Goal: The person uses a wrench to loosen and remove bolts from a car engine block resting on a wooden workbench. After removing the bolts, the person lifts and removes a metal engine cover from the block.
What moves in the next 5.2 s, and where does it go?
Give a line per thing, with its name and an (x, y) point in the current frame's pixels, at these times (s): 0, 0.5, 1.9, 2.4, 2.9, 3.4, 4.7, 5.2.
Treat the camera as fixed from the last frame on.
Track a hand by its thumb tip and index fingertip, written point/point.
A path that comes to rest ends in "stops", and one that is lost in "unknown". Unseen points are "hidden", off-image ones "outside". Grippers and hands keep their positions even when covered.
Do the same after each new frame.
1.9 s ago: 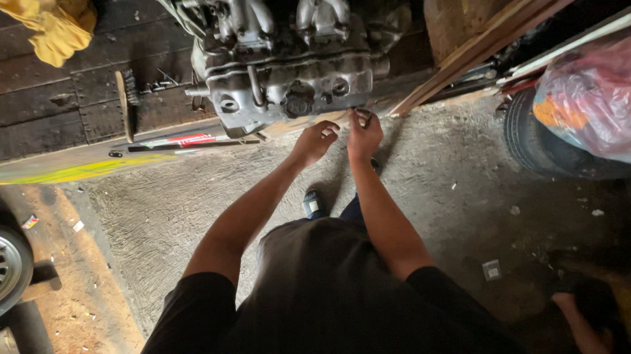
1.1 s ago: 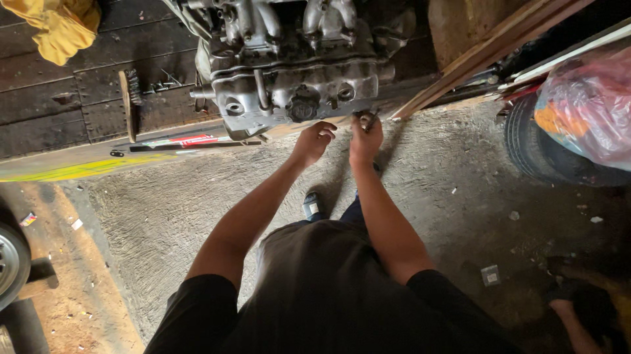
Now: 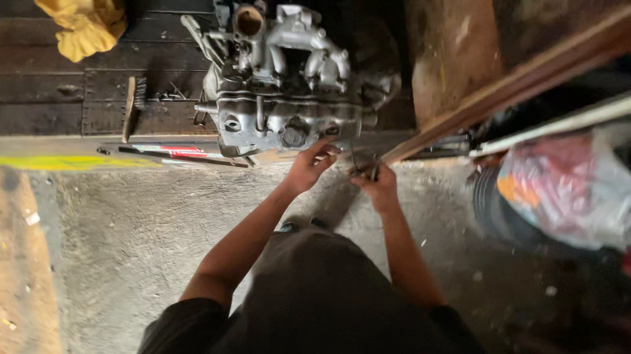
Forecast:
small metal wrench: (375, 169) (383, 160) (346, 139) (241, 104) (191, 93) (209, 128) (223, 121) (220, 120)
long bolt with washer: (354, 163) (356, 160) (315, 135) (231, 114) (192, 108) (203, 138) (203, 117) (200, 116)
left hand: (336, 157)/(337, 135) (347, 144)/(347, 138) (321, 155)/(304, 110) (224, 131)/(212, 94) (200, 121)/(200, 104) (214, 147)/(210, 136) (224, 139)/(217, 127) (222, 143)/(214, 128)
right hand: (354, 178)/(360, 166) (365, 168)/(363, 161) (330, 148)/(329, 142) (253, 118)/(251, 113) (217, 115)/(216, 113) (224, 140)/(227, 141) (244, 135)/(243, 127) (246, 133)/(244, 127)

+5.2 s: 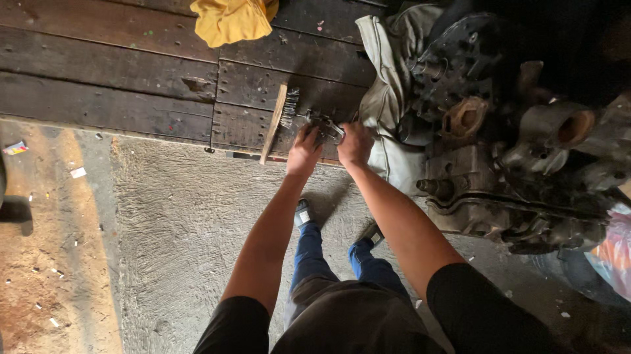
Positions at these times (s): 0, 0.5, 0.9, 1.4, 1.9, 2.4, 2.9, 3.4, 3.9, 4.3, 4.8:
wooden-handled wire brush: (276, 122) (274, 113) (284, 127) (289, 125) outside outside (610, 165) (598, 185) (340, 162) (307, 145) (300, 112)
small metal wrench: (335, 129) (351, 130) stops
long bolt with washer: (314, 118) (326, 109) stops
left hand: (321, 146)/(316, 126) (273, 135)/(268, 122) (282, 144)/(283, 141) (276, 151)/(285, 140) (385, 148)/(392, 136) (477, 164)/(492, 144) (452, 153)/(458, 130) (448, 153)/(441, 112) (288, 145)/(286, 133) (281, 140)/(270, 127) (280, 149)/(264, 131)
right hand: (345, 136)/(344, 127) (296, 136)/(300, 134) (287, 136)/(294, 132) (301, 137)/(305, 134) (513, 217)/(515, 189) (593, 196)/(600, 185) (535, 177)/(546, 155) (532, 190)/(542, 164) (349, 180)/(344, 159) (317, 162)/(318, 148) (316, 126)/(319, 107)

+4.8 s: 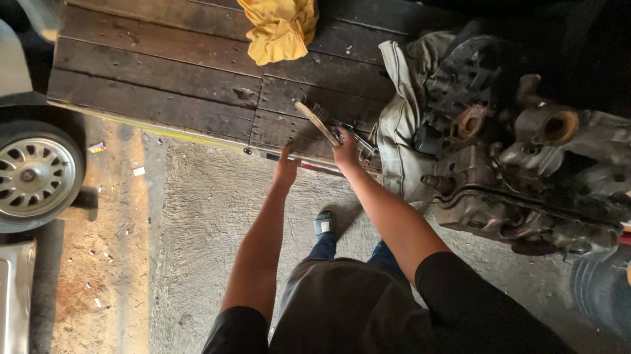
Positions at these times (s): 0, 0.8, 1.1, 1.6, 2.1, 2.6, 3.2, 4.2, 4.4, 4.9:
silver metal valve cover: (525, 221) (525, 221) (525, 221) (525, 221) (531, 213) (533, 216) (532, 212) (517, 217) (519, 219) (530, 239)
wooden-handled wire brush: (318, 123) (337, 112) stops
left hand: (302, 156)/(290, 140) (363, 184)/(364, 165) (411, 196)/(409, 166) (421, 189)/(408, 157) (404, 172)/(371, 154) (405, 150)/(402, 140) (406, 155)/(397, 144) (392, 163)/(395, 157) (396, 168)/(395, 158) (408, 182)/(405, 162)
right hand: (335, 137)/(339, 121) (418, 212)/(419, 202) (612, 262)/(620, 259) (553, 216)/(573, 211) (571, 203)/(567, 193) (589, 198)/(574, 182) (591, 201)/(575, 182) (569, 206)/(540, 191) (563, 207)/(541, 193) (564, 228)/(534, 210)

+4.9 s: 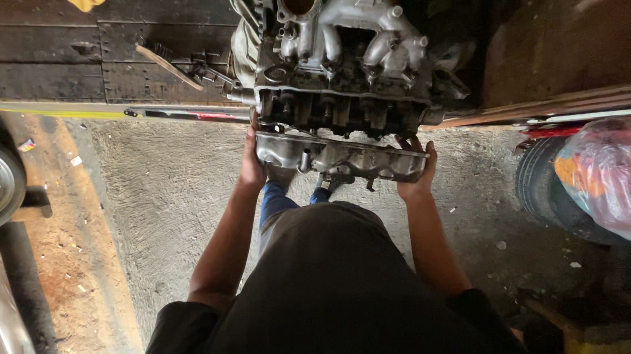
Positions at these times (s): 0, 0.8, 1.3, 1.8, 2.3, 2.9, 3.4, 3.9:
silver metal valve cover: (340, 159) (339, 164) (337, 166) (335, 166) (318, 175) (266, 180) (195, 153) (157, 74)
left hand: (248, 129)/(257, 110) (248, 136)/(256, 118) (247, 142)/(257, 126) (240, 141)/(259, 135) (230, 150)/(248, 135) (204, 152)/(217, 138) (140, 147)/(153, 137) (119, 75)/(135, 73)
right hand: (434, 145)/(409, 133) (438, 140)/(408, 128) (439, 139)/(408, 127) (439, 144)/(410, 125) (420, 157)/(407, 128) (375, 161)/(368, 139) (296, 120)/(280, 118) (268, 33)/(258, 50)

